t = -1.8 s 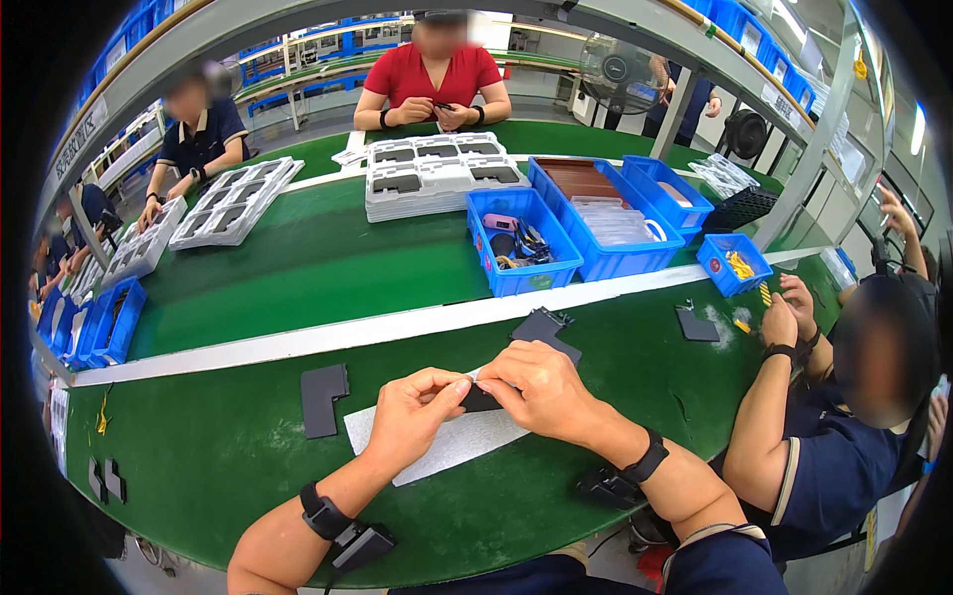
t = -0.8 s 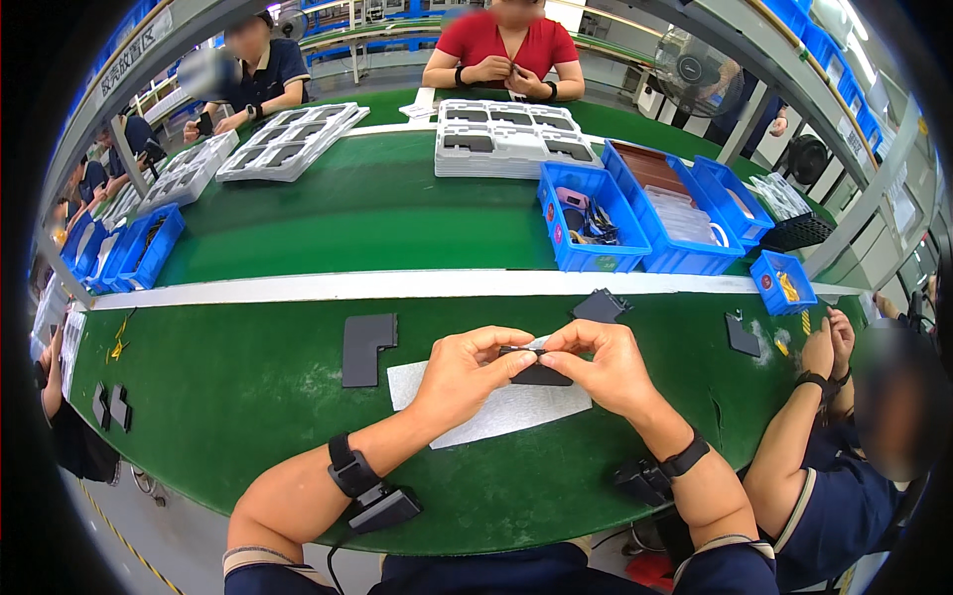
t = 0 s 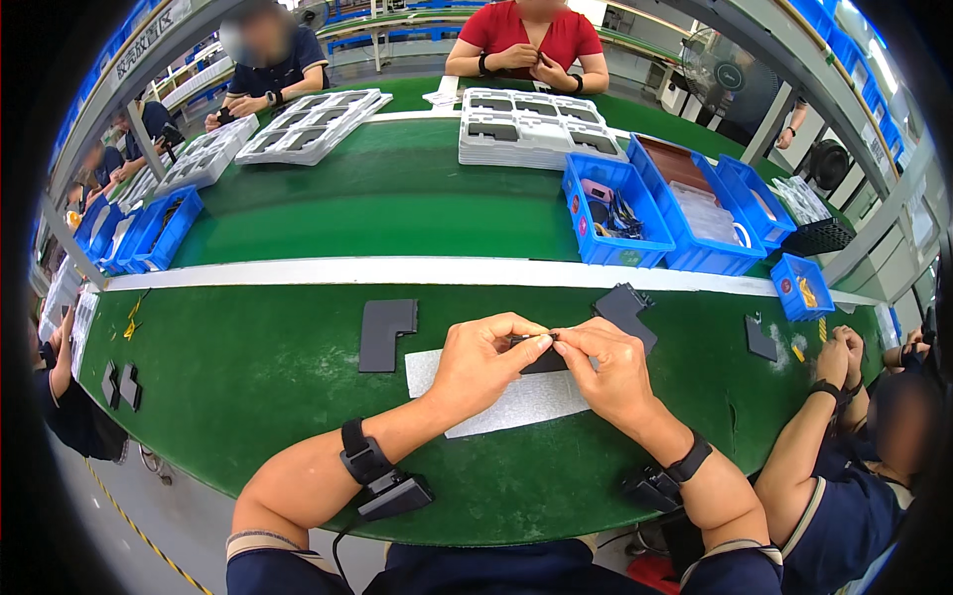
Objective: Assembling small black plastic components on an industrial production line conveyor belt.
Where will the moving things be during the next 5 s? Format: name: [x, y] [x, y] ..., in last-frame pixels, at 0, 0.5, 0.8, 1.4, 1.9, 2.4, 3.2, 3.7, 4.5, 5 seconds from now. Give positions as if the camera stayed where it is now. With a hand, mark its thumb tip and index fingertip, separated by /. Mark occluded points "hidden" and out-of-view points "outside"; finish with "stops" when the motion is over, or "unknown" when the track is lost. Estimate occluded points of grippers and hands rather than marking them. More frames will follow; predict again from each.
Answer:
black L-shaped plastic component: [545, 358] [544, 357] [542, 350] [541, 356] [388, 329] [415, 315] [355, 326] stops
black L-shaped plastic component: [622, 308] [622, 308] [622, 308] [622, 308] [622, 308] [622, 308] [611, 306] [612, 308] [557, 355] [565, 360]
left hand: [546, 341]/[546, 339] [545, 340]/[546, 336] [543, 339]/[541, 329] [538, 344]/[540, 330] [431, 279]/[425, 284] [422, 323]/[414, 294] [468, 305]/[456, 276] [539, 363]/[541, 346] [548, 344]/[546, 332] [558, 343]/[559, 334]
right hand: [560, 344]/[559, 334] [560, 347]/[561, 336] [561, 342]/[564, 334] [561, 348]/[563, 340] [562, 342]/[560, 329] [562, 344]/[560, 337] [597, 327]/[612, 316] [618, 337]/[630, 315] [563, 348]/[575, 332] [582, 342]/[579, 334]

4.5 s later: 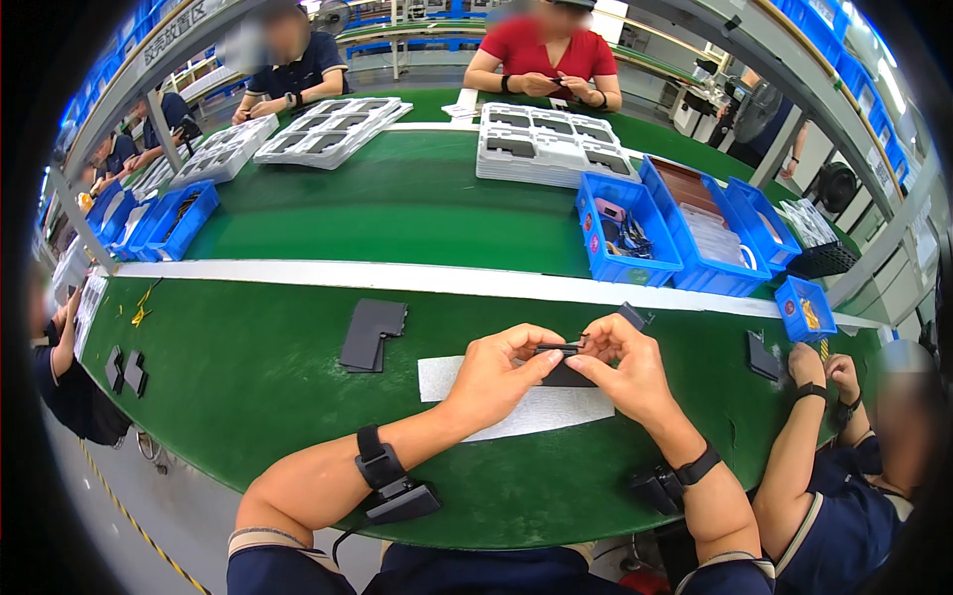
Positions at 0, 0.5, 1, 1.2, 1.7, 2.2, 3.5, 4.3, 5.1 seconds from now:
right hand: [572, 361]/[584, 346] [591, 355]/[588, 348] [594, 350]/[583, 345] [598, 352]/[584, 342] [585, 355]/[586, 351] [585, 358]/[590, 357] [564, 359]/[564, 349] [572, 357]/[569, 345] [576, 361]/[579, 359]

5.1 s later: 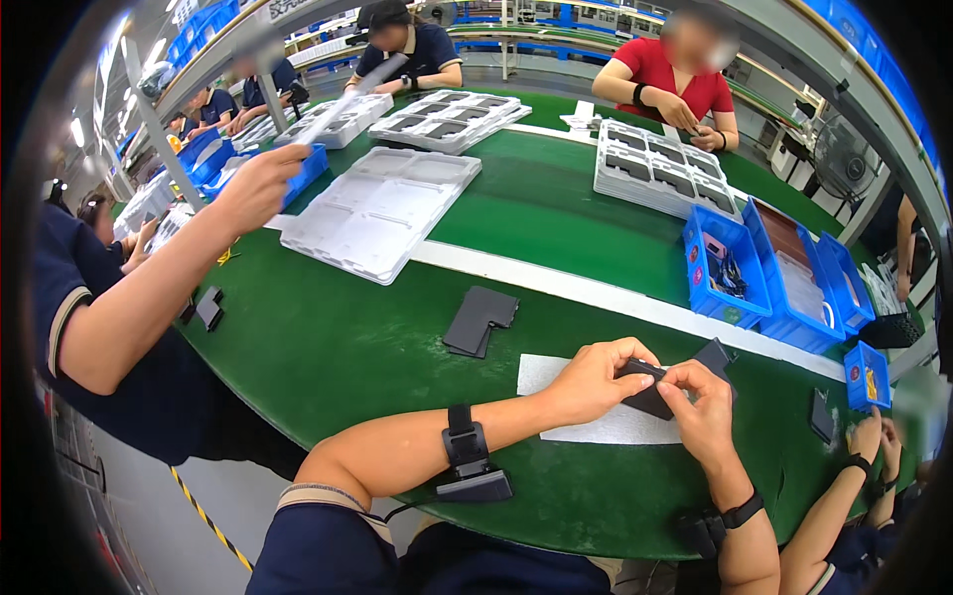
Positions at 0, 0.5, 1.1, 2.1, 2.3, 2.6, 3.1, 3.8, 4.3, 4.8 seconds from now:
black L-shaped plastic component: [648, 391] [533, 331] [477, 334] [477, 314] stops
black L-shaped plastic component: [713, 358] [713, 358] [713, 358] [713, 358] [709, 363] [694, 361] [648, 375] [652, 388] stops
left hand: [647, 379]/[650, 369] [577, 284]/[571, 288] [526, 306]/[509, 292] [639, 401]/[637, 389] [635, 405]/[632, 395] [635, 399]/[633, 393] [641, 369]/[638, 348] [640, 372]/[639, 367] [637, 368]/[645, 353] [638, 368]/[637, 365]
right hand: [662, 385]/[665, 383] [663, 379]/[661, 374] [647, 393]/[648, 388] [690, 407]/[700, 402] [705, 394]/[733, 389] [693, 393]/[719, 379] [664, 385]/[667, 375] [665, 373]/[666, 356] [689, 350]/[677, 353] [667, 374]/[667, 365]

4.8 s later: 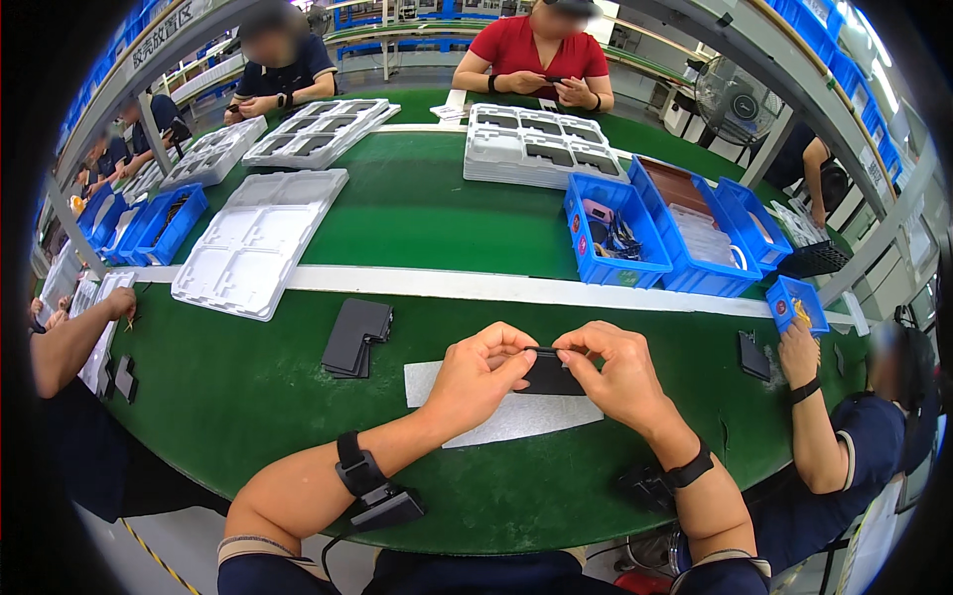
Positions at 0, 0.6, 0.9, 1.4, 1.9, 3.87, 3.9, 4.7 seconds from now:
black L-shaped plastic component: [552, 375] [548, 375] [556, 375] [556, 379] [551, 381] [552, 390] [550, 387] [533, 370]
right hand: [565, 353]/[563, 344] [574, 361]/[564, 355] [574, 349]/[565, 342] [565, 362]/[567, 357] [561, 366]/[568, 364] [554, 371]/[556, 365] [554, 372]/[553, 366] [549, 362]/[550, 351]

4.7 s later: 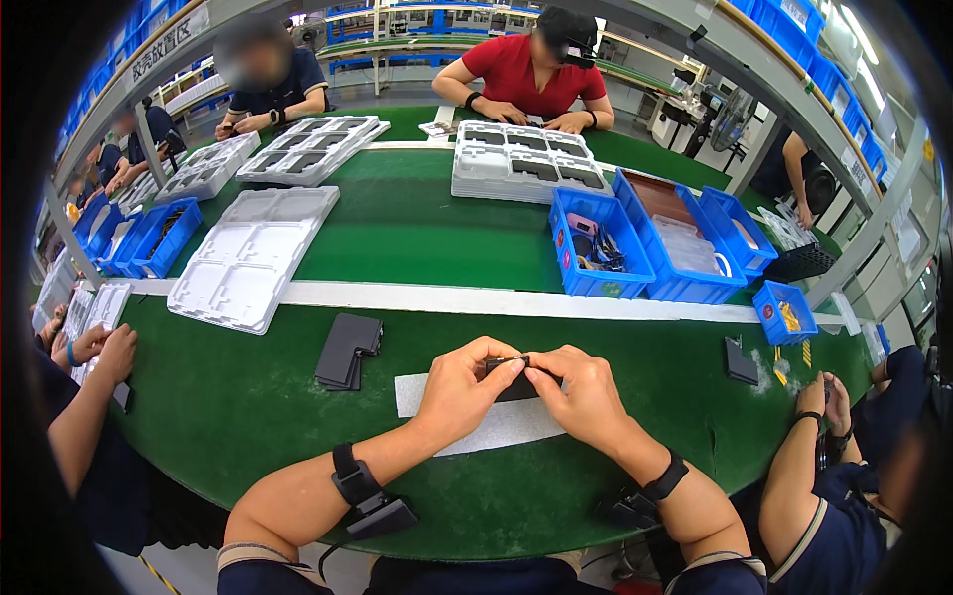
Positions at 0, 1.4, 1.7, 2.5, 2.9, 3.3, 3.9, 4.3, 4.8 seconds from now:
black L-shaped plastic component: [517, 381] [516, 386] [486, 384] [346, 353] [348, 369] [359, 380] [333, 357] stops
left hand: [516, 369]/[515, 364] [514, 373]/[515, 360] [491, 355]/[488, 331] [393, 297]/[368, 305] [391, 337]/[382, 319] [382, 337]/[379, 315] [491, 355]/[483, 340] [522, 419]/[511, 420] [536, 401]/[531, 394]
right hand: [534, 373]/[535, 362] [531, 374]/[533, 374] [530, 361]/[524, 366] [531, 375]/[535, 374] [530, 380]/[534, 376] [531, 382]/[533, 377] [527, 382]/[529, 377] [627, 300]/[630, 299] [737, 325]/[762, 336]

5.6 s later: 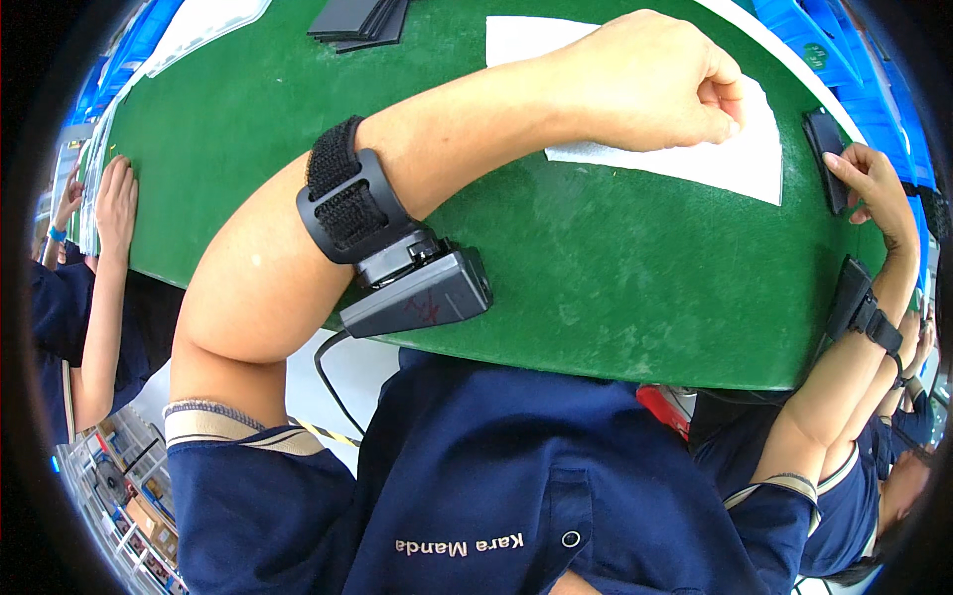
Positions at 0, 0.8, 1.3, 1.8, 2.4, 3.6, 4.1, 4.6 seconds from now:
black L-shaped plastic component: [826, 156] [807, 135] [790, 87] [759, 67] [790, 88] [789, 117] [808, 116] [843, 102]
left hand: [726, 124]/[720, 116] [726, 139]/[724, 127] [731, 133]/[727, 106] [747, 82]/[731, 48] [768, 82]/[763, 66] [745, 76]/[741, 72] [755, 76]/[746, 68] [742, 82]/[743, 75]
right hand: [824, 153]/[843, 181] [815, 171]/[812, 114] [799, 138]/[820, 110] [772, 112]/[796, 120] [807, 111]/[802, 86] [801, 96]/[790, 89] [798, 104]/[793, 95] [789, 106]/[792, 98]

